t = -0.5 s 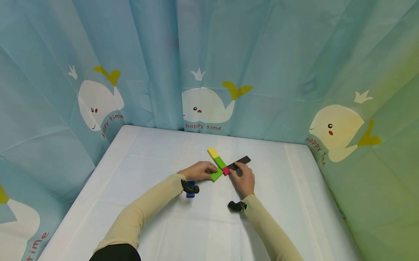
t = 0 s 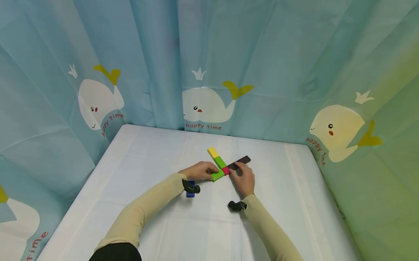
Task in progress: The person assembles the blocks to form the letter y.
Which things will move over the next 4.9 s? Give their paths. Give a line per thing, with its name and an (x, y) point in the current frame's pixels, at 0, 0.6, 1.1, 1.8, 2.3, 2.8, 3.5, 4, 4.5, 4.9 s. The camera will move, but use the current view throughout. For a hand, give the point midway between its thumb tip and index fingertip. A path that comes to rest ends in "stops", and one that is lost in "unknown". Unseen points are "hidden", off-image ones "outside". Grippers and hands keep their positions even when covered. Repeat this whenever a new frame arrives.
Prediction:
left hand: (224, 176) (225, 176) (225, 177) (224, 176) (216, 172) (206, 174) (202, 184) (203, 188) (202, 189) (203, 184)

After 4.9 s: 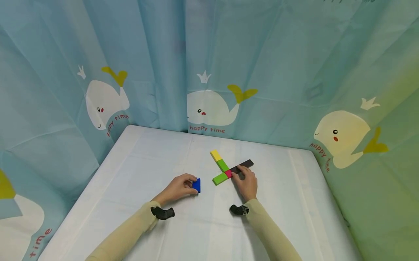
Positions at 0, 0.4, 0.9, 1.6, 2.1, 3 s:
blue rectangular block: (196, 186) (199, 181) (204, 177) (204, 185) (209, 186) (210, 186)
left hand: (206, 187) (207, 181) (211, 177) (212, 187) (215, 187) (217, 186)

